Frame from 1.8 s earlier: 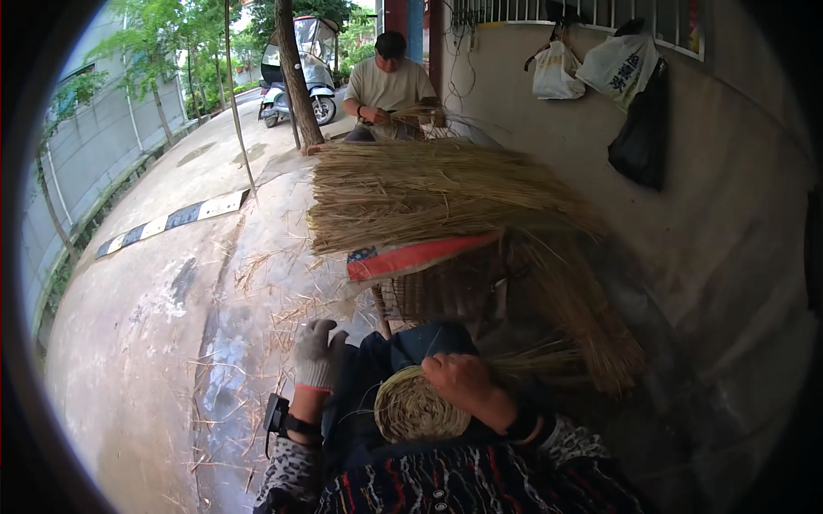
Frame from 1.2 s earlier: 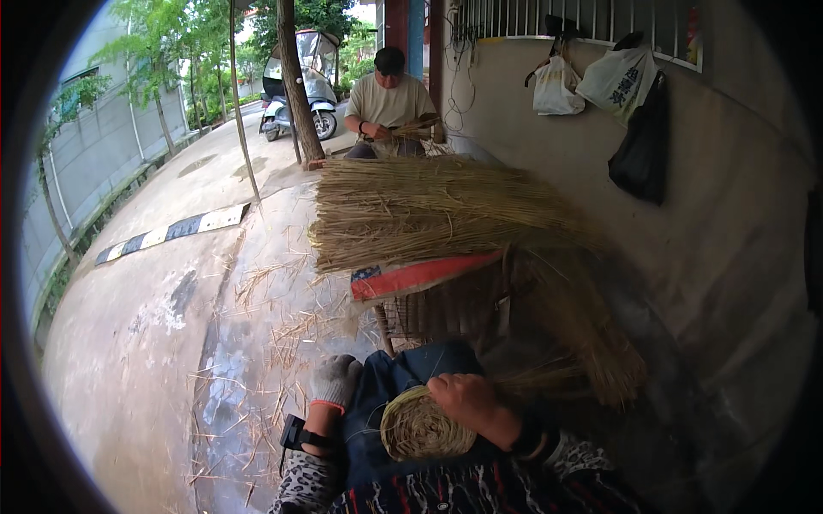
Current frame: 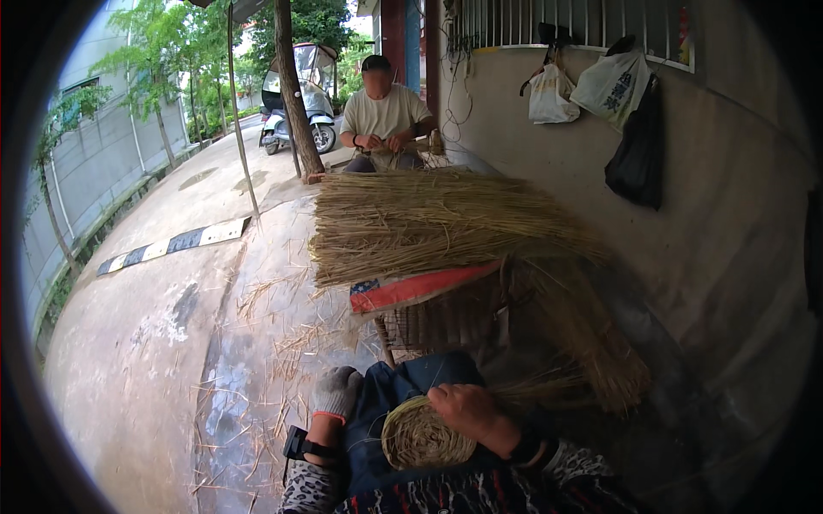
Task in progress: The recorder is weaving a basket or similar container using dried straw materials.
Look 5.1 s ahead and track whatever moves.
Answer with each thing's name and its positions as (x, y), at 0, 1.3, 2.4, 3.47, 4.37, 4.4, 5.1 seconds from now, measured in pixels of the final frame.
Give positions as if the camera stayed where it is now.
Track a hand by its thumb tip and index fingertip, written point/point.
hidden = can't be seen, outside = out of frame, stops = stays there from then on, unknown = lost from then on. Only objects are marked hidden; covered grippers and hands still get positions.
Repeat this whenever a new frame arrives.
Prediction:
coiled straw basket: (427, 434) (428, 433) (428, 430) (419, 432) (423, 429) (422, 429) (436, 416)
left hand: (357, 375)/(354, 374) (357, 374)/(354, 373) (356, 374)/(353, 372) (337, 364)/(337, 368) (337, 375)/(335, 372) (337, 376)/(335, 373) (387, 382)/(397, 380)
right hand: (437, 398)/(442, 399) (437, 399)/(442, 399) (435, 398)/(443, 396) (426, 398)/(436, 396) (423, 405)/(435, 398) (423, 404)/(435, 398) (445, 389)/(455, 381)

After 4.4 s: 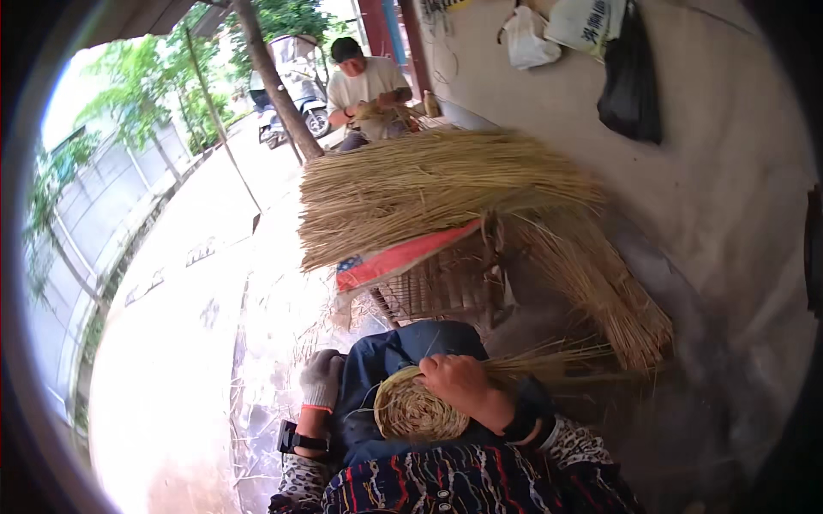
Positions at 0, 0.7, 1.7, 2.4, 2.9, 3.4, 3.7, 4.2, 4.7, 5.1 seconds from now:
coiled straw basket: (419, 406) (430, 391) (437, 387) (420, 395) (434, 390) (438, 397) (440, 395) (439, 396) (435, 397) (432, 397)
metal sewing needle with thread: hidden (434, 328) hidden (403, 338) (413, 345) (423, 354) (429, 362) (423, 362) hidden hidden
left hand: (338, 359)/(337, 356) (370, 360)/(387, 357) (415, 397)/(417, 383) (394, 305)/(401, 312) (399, 350)/(406, 349) (422, 368)/(411, 362) (430, 385)/(417, 379) (425, 383)/(412, 376) (383, 364)/(387, 361) (348, 303)/(350, 301)
right hand: (418, 379)/(430, 371) (438, 361)/(445, 352) (418, 364)/(440, 353) (409, 368)/(431, 357) (420, 360)/(430, 349) (426, 364)/(427, 357) (431, 366)/(431, 353) (440, 359)/(449, 354) stops

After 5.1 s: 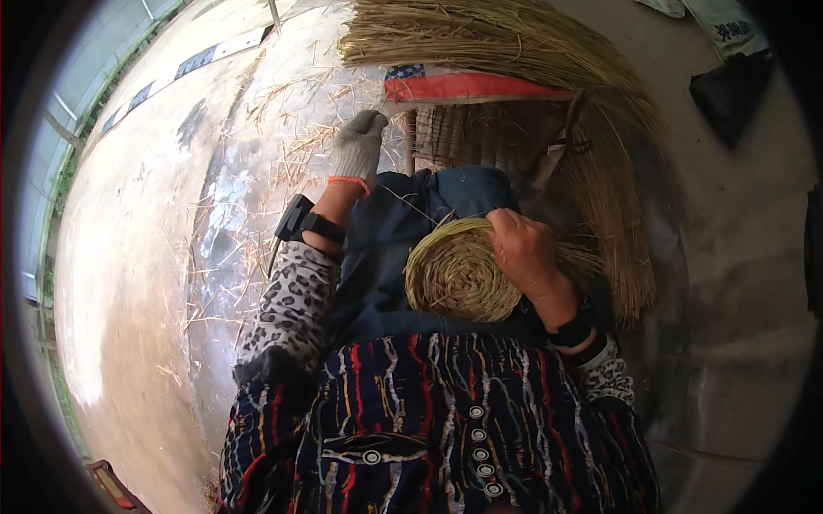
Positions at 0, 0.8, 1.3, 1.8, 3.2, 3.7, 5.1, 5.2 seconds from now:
coiled straw basket: (463, 271) (469, 267) (475, 268) (479, 262) (463, 270) (460, 276) (468, 274) (468, 274)
metal sewing needle with thread: hidden hidden hidden (523, 193) hidden (442, 207) (469, 231) (467, 231)
left hand: (384, 121)/(385, 120) (433, 258)/(437, 240) (450, 261)/(452, 241) (448, 193)/(429, 141) (479, 218)/(481, 202) (433, 138)/(440, 152) (453, 240)/(439, 230) (453, 240)/(438, 231)
right hand: (491, 228)/(499, 231) (488, 227)/(496, 227) (486, 226)/(496, 227) (514, 221)/(521, 225) (476, 226)/(491, 228) (457, 240)/(480, 227) (483, 237)/(500, 232) (483, 236)/(500, 233)

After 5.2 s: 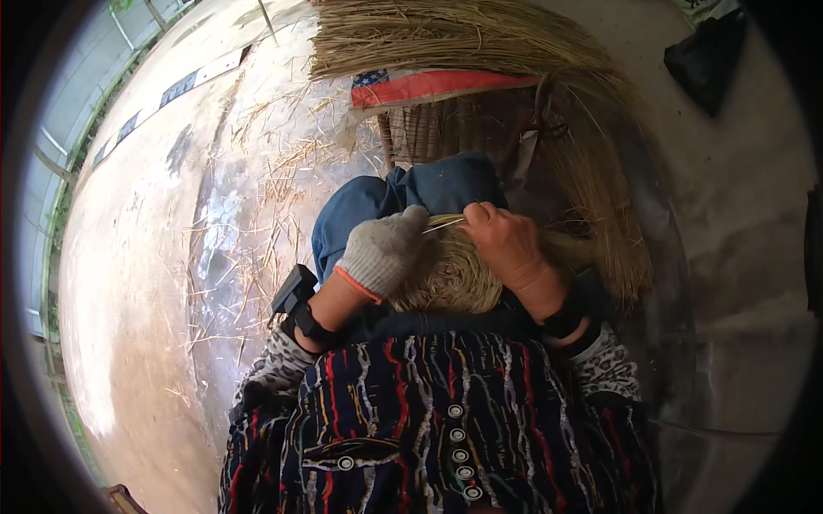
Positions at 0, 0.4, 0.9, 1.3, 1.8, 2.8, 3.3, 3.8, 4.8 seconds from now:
coiled straw basket: (449, 267) (443, 266) (426, 267) (434, 263) (440, 263) (448, 260) (442, 260) (441, 260) (444, 253)
metal sewing needle with thread: (444, 225) (435, 234) (402, 184) (376, 146) (402, 156) (462, 180) (463, 184) (465, 183) (461, 169)
left hand: (430, 235)/(415, 227) (417, 240)/(403, 232) (359, 128)/(359, 130) (369, 170)/(365, 158) (397, 261)/(398, 242) (446, 229)/(434, 165) (412, 225)/(407, 216) (402, 239)/(396, 231) (390, 193)/(390, 160)
right hand: (460, 228)/(477, 223) (453, 225)/(470, 224) (443, 227)/(459, 224) (450, 224)/(465, 224) (449, 219)/(464, 220) (454, 220)/(467, 217) (461, 221)/(478, 215) (463, 219)/(479, 216) (445, 212)/(471, 202)

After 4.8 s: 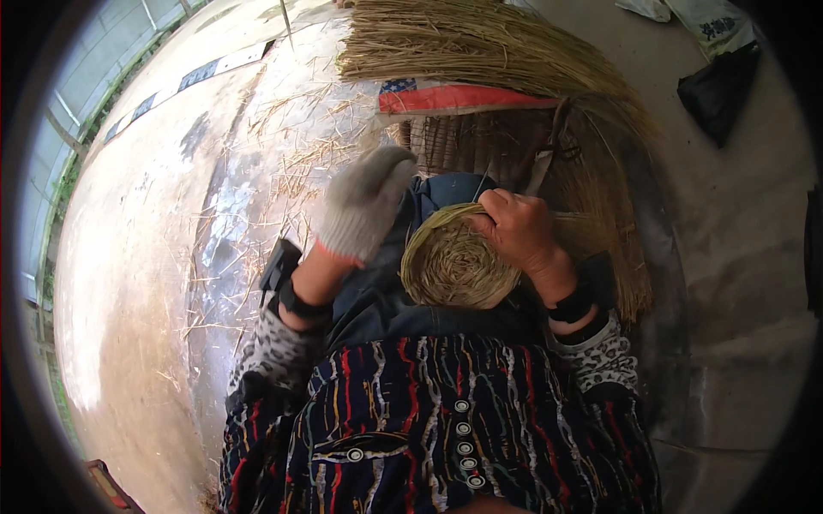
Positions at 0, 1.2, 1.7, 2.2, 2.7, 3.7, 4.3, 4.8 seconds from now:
coiled straw basket: (460, 257) (453, 268) (450, 267) (452, 270) (450, 271) (456, 264) (456, 265) (465, 282)
metal sewing needle with thread: (484, 179) (415, 161) (395, 167) (459, 204) (456, 228) hidden hidden hidden
left hand: (417, 194)/(420, 164) (427, 190)/(438, 206) (416, 187)/(411, 181) (445, 215)/(445, 201) (436, 238)/(433, 225) (413, 254)/(424, 233) (420, 253)/(426, 237) (511, 254)/(502, 193)
right hand: (465, 218)/(490, 211) (458, 229)/(474, 231) (464, 228)/(481, 226) (465, 225)/(479, 224) (467, 230)/(479, 226) (469, 224)/(482, 226) (466, 226)/(480, 227) (465, 236)/(467, 224)

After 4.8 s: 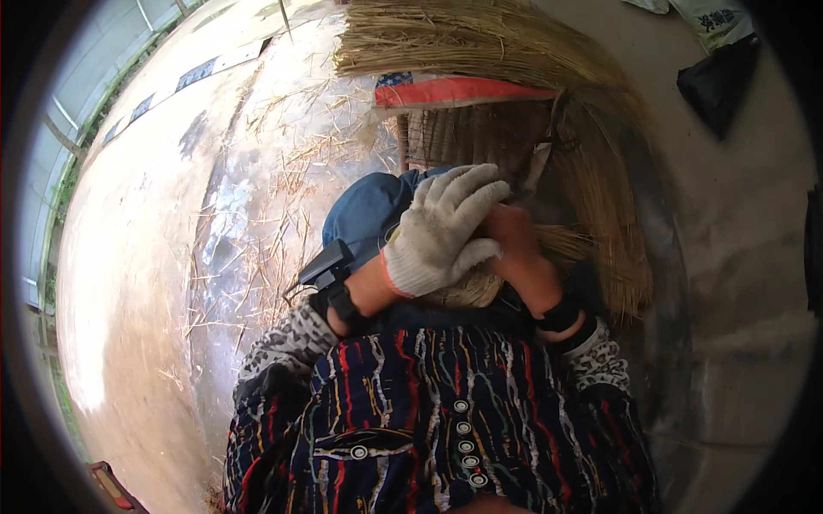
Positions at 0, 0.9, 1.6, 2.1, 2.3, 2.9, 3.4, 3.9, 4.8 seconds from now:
coiled straw basket: (460, 276) (466, 261) (450, 260) (455, 260) (450, 263) (503, 231) (645, 435) (641, 438) (587, 338)
metal sewing needle with thread: hidden (484, 185) (475, 181) (455, 156) (446, 145) (417, 111) hidden hidden hidden
left hand: (505, 248)/(495, 187) (455, 246)/(450, 228) (446, 213)/(458, 189) (351, 103)/(376, 106) (433, 186)/(443, 171) (433, 162)/(428, 164) (404, 513)/(445, 491) (443, 329)/(483, 311) (386, 162)/(414, 172)
right hand: (460, 231)/(462, 218) (466, 219)/(488, 215) (448, 225)/(482, 222) (460, 231)/(496, 224) (449, 234)/(485, 224) (507, 164)/(513, 177) (680, 461)/(596, 440) (660, 463)/(600, 441) (654, 254)/(657, 262)

